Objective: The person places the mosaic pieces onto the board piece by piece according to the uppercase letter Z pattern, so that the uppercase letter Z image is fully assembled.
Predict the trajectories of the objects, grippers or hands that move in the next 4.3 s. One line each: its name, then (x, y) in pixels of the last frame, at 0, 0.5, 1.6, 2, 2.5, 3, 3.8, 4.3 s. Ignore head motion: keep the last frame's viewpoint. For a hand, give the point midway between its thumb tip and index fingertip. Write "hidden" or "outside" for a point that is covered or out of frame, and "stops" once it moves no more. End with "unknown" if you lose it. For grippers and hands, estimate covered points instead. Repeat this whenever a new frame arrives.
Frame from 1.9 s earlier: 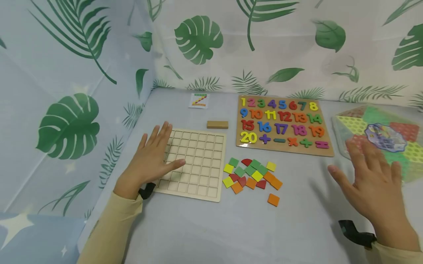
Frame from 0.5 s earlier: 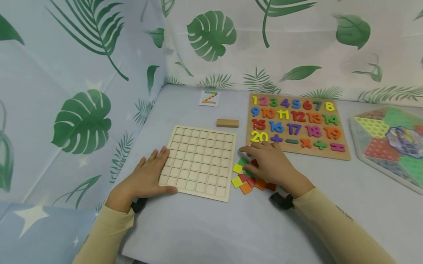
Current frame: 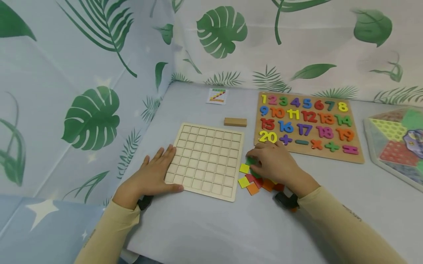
green square tile: (251, 161) (239, 148) (195, 129) stops
green square tile: (275, 167) (275, 167) (275, 167) (275, 167) (275, 167) (275, 167) (278, 164) (272, 156)
right hand: (256, 163) (245, 149) (202, 133) (209, 128) (257, 141) (284, 161) (281, 166) (278, 158)

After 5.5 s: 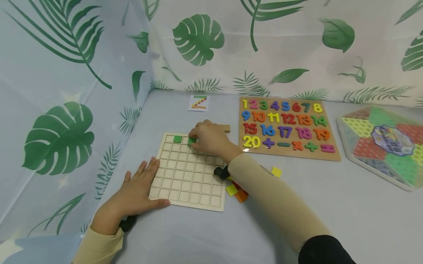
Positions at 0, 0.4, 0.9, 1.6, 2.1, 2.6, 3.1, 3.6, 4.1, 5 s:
green square tile: (245, 179) (245, 179) (245, 179) (245, 179) (245, 179) (245, 179) (244, 178) (243, 179) (243, 178) (213, 148)
right hand: (198, 141) (194, 139) (192, 140) (201, 143) (227, 160) (246, 174) (250, 180) (250, 179) (248, 179) (218, 148)

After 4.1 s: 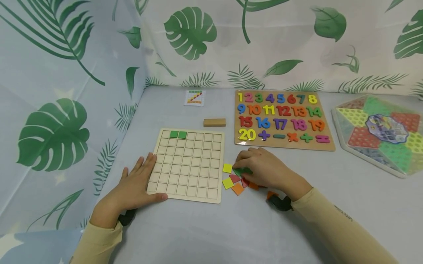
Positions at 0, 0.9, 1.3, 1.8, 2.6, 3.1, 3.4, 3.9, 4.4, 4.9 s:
green square tile: (239, 172) (208, 142) (193, 136) stops
right hand: (244, 172) (213, 143) (198, 136) (196, 135) (209, 141) (235, 156) (253, 165) (269, 168) (269, 165) (266, 161)

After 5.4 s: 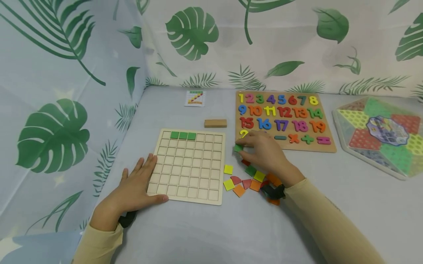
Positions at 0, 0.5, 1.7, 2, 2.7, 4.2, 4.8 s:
green square tile: (238, 149) (213, 139) (200, 137) stops
green square tile: (251, 171) (251, 171) (251, 171) (251, 171) (251, 171) (247, 160) (220, 143)
right hand: (244, 148) (219, 139) (209, 136) (218, 142) (252, 164) (252, 162) (225, 143)

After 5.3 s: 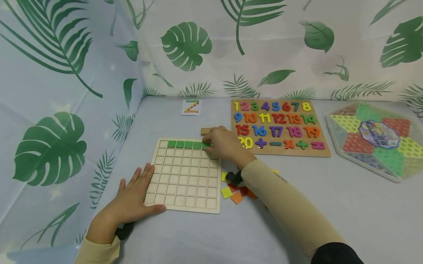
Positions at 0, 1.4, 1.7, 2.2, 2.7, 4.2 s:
red quarter-circle tile: (242, 169) (242, 169) (242, 169) (242, 169) (241, 169) (214, 158)
right hand: (211, 145) (232, 157) (241, 164) (247, 169) (246, 170) (220, 159)

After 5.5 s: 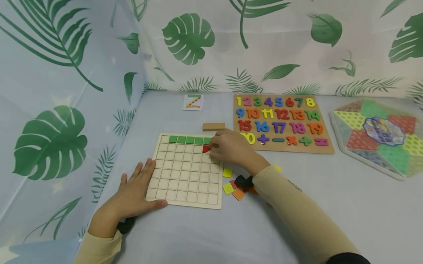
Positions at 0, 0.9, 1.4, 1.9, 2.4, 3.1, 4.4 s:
yellow square tile: (227, 173) (227, 173) (228, 171) (217, 158) (200, 148) stops
right hand: (217, 152) (233, 174) (232, 172) (222, 159) (205, 150) (203, 150) (243, 184)

